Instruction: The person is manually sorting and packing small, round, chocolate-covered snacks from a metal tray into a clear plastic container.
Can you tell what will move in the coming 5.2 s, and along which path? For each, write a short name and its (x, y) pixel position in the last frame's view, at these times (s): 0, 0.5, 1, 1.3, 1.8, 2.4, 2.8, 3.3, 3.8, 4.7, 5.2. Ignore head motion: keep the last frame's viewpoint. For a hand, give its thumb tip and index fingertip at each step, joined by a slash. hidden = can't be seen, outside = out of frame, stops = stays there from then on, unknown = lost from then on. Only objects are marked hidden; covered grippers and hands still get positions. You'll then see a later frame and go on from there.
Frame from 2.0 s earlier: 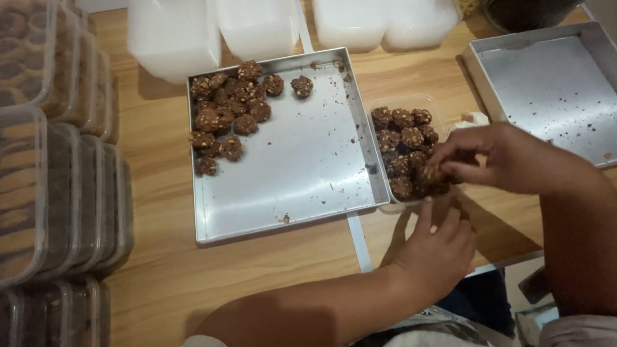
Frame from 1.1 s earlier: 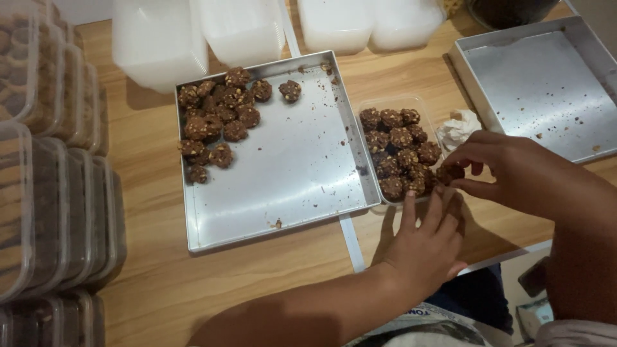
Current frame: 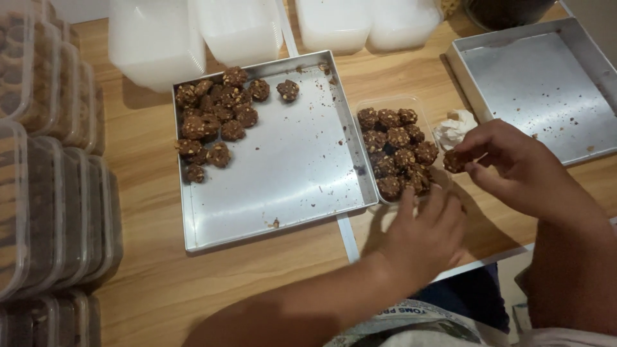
clear plastic lid: (405, 14) (405, 14) (405, 14) (405, 14) (405, 14) (405, 14) (405, 14) (405, 14) (405, 14) (405, 14) outside
chocolate nut ball: (454, 161) (448, 169) (457, 169) (451, 167) (446, 172) (439, 178) (435, 182) (439, 179) (438, 180) stops
chocolate nut ball: hidden hidden hidden (411, 171) (308, 144) (287, 168) stops
left hand: (461, 256)/(455, 207) (391, 178)/(377, 161) (387, 173)/(376, 162) (439, 184)/(437, 148) (316, 155)/(308, 149) (352, 178)/(355, 168) (416, 226)/(407, 215) (422, 234)/(412, 201) (426, 232)/(416, 194) (335, 186)/(349, 187) (337, 187)/(350, 195)
right hand: (467, 170)/(457, 149) (464, 160)/(445, 160) (475, 157)/(455, 158) (451, 168)/(448, 164) (456, 170)/(446, 170) (444, 183)/(429, 172) (458, 185)/(447, 182) (458, 192)/(444, 191) (457, 184)/(449, 186) (429, 53)/(423, 36) (398, 32)/(398, 31)

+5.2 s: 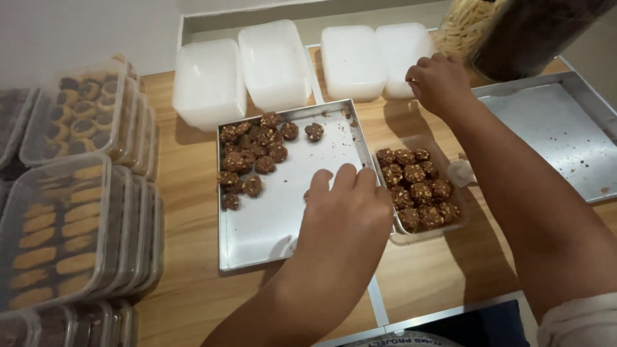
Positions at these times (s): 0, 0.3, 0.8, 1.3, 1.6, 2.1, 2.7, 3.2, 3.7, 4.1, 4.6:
clear plastic container: (418, 188) (418, 188) (418, 188) (418, 188) (421, 191) (423, 191) (422, 184) (445, 206) stops
clear plastic lid: (406, 55) (409, 53) (409, 53) (420, 161) (442, 181) (454, 181) (457, 176) (479, 195) (482, 196) stops
left hand: (359, 210)/(371, 217) (363, 214)/(376, 218) (365, 215)/(376, 220) (376, 177)/(355, 183) (459, 196)/(439, 150) (463, 207)/(441, 149) (460, 215)/(434, 145) (492, 232)/(457, 156) (492, 235)/(461, 155) (502, 240)/(478, 147) (502, 232)/(472, 150)
right hand: (412, 81)/(412, 80) (383, 81)/(382, 73) (373, 76)/(376, 74) (471, 220)/(456, 211) (467, 232)/(458, 219) (461, 232)/(461, 220) (468, 232)/(466, 220) (541, 226)/(508, 224) (497, 221)/(502, 227) (491, 262)/(502, 237) (493, 250)/(498, 233)

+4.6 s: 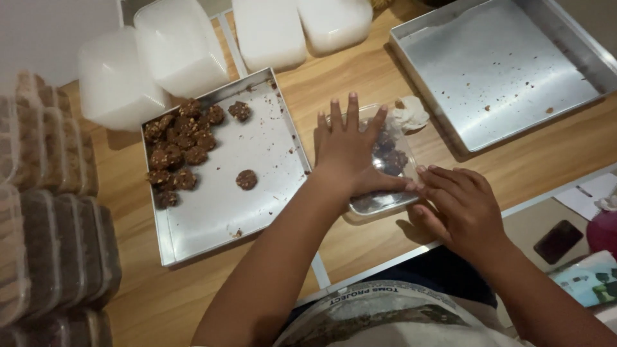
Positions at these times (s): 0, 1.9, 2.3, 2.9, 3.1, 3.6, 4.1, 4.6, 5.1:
clear plastic container: (372, 165) (407, 183) (345, 195) (137, 301) (140, 294) (149, 239) (143, 235) stops
clear plastic lid: (372, 160) (406, 177) (340, 187) (130, 301) (134, 294) (143, 238) stops
square metal tray: (228, 167) (228, 167) (228, 167) (243, 166) (261, 164) (268, 166) (266, 165) (259, 174) (257, 174)
clear plastic container: (121, 77) (121, 77) (121, 77) (121, 77) (121, 77) (121, 77) (121, 77) (133, 80) (139, 75)
left hand: (414, 188)/(385, 106) (375, 128)/(372, 126) (211, 247)/(232, 203) outside outside/(107, 337) (127, 292)/(119, 289) (151, 255)/(80, 233) (140, 132)/(146, 119) (115, 101)/(116, 83)

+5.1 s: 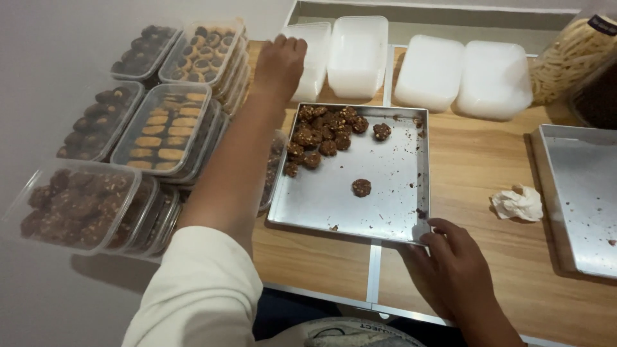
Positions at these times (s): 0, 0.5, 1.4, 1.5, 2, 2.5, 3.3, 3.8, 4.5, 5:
clear plastic container: (307, 53) (299, 23) (472, 203) (472, 203) (472, 203) (473, 204) (474, 203) stops
chocolate nut ball: (361, 188) (361, 188) (361, 188) (361, 188) (356, 184) (452, 166) (434, 159) stops
chocolate nut ball: (381, 131) (381, 131) (381, 131) (381, 131) (381, 131) (381, 131) (456, 121) (460, 170) (452, 164) (444, 159)
chocolate nut ball: hidden hidden hidden hidden hidden (358, 121) (358, 121) (358, 121) (350, 119) (482, 161)
left hand: (287, 62)/(297, 49) (295, 32)/(302, 28) (485, 308)/(484, 293) (472, 330)/(465, 314) (481, 329)/(469, 319) (479, 314)/(488, 250) (478, 315)/(485, 251) (477, 311)/(485, 243) (474, 337)/(490, 270) (479, 326)/(486, 254)
right hand: (409, 248)/(425, 240) (405, 243)/(422, 240) (519, 251)/(546, 238) (535, 227)/(551, 216) (369, 195)/(359, 189) (453, 173)/(456, 169) (440, 131)/(439, 120) (465, 156)/(467, 154) (354, 121)/(344, 112) (473, 170)/(476, 158)

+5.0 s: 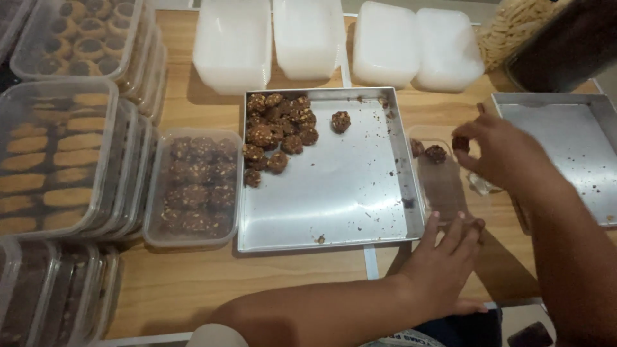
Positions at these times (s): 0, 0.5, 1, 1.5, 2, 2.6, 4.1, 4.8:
clear plastic container: (445, 179) (442, 179) (436, 188) (446, 177) (444, 172) (441, 178) (439, 164) (441, 179)
chocolate nut ball: (461, 144) (452, 160) (448, 158) stops
chocolate nut ball: (340, 121) (340, 121) (340, 121) (383, 170) (388, 208) (422, 167) hidden (418, 170)
chocolate nut ball: hidden hidden hidden hidden (306, 135) (306, 135) (306, 143) (450, 157)
left hand: (486, 313)/(478, 238) (486, 309)/(479, 236) (482, 310)/(470, 243) (482, 310)/(471, 239) (481, 308)/(463, 243) (483, 308)/(469, 240) (460, 288)/(468, 249) (479, 309)/(469, 241)
right hand: (455, 155)/(454, 141) (450, 167)/(455, 159) (369, 133)/(360, 117) (426, 124)/(420, 120) (394, 224)/(377, 202) (431, 173)/(420, 162) (314, 154)/(294, 130) (446, 171)/(445, 155)

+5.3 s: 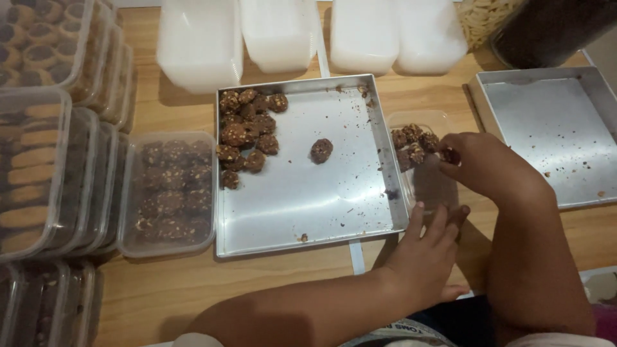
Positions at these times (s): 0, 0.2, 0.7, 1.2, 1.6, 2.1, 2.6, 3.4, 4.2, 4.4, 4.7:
chocolate nut ball: (447, 155) (441, 158) (441, 160) (437, 167) (434, 174) (437, 171) (440, 169) hidden (435, 160) hidden hidden
chocolate nut ball: (321, 150) (321, 150) (321, 150) (319, 152) (407, 147) (411, 175) (410, 182) hidden hidden hidden hidden
handful of chocolate nut balls: (247, 147) (247, 147) (247, 147) (247, 147) (247, 147) (247, 147) (247, 147) (247, 147) (285, 169) (327, 167) (329, 165)
left hand: (467, 292)/(450, 235) (469, 290)/(452, 232) (467, 291)/(455, 232) (468, 292)/(466, 231) (463, 293)/(458, 228) (468, 292)/(459, 228) (468, 292)/(455, 235) (468, 296)/(456, 235) (463, 293)/(454, 244) (461, 295)/(453, 236) (461, 297)/(445, 251)
right hand: (442, 167)/(438, 149) (454, 157)/(447, 154) (449, 161)/(440, 155) (353, 167)/(319, 152) (405, 157)/(390, 139) (428, 173)/(419, 168) (443, 173)/(439, 158) (364, 174)/(351, 157) (286, 185)/(272, 168) (329, 189)/(307, 169) (343, 170)/(313, 155)

